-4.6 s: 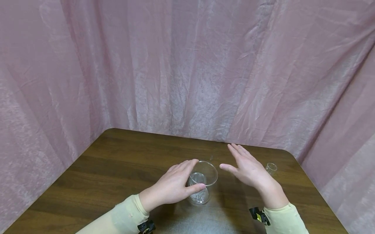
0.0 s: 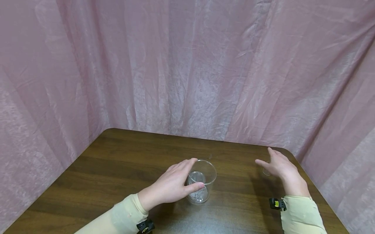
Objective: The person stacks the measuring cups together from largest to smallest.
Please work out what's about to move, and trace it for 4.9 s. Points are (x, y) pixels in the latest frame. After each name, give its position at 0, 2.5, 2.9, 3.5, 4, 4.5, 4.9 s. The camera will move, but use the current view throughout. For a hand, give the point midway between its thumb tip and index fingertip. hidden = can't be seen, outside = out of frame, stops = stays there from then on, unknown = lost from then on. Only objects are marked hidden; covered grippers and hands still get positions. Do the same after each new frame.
small clear measuring cup: (267, 172) (268, 169) (268, 169) (266, 169) (265, 169) (264, 168) (261, 167)
right hand: (261, 153) (266, 165) (265, 166) (266, 166) (264, 168) (263, 167) (261, 164)

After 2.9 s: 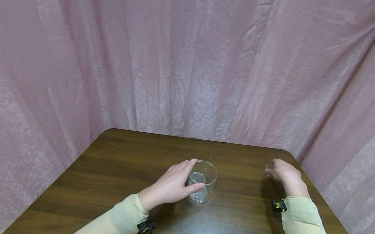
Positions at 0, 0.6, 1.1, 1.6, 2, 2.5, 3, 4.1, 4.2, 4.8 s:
small clear measuring cup: (268, 170) (267, 170) (266, 170) (264, 169) (262, 168) (257, 164) (253, 163) (246, 161) (245, 161) (241, 160)
right hand: (265, 167) (266, 167) (264, 169) (263, 167) (262, 165) (256, 163) (252, 162) (244, 160) (244, 160) (239, 158)

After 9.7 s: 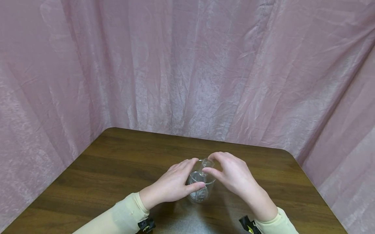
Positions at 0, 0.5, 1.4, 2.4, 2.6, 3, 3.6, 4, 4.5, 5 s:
small clear measuring cup: (205, 168) (204, 170) (202, 171) (200, 176) (200, 176) (200, 178) (199, 180) stops
right hand: (204, 165) (202, 167) (198, 170) (197, 171) (196, 172) (197, 175) (198, 176) stops

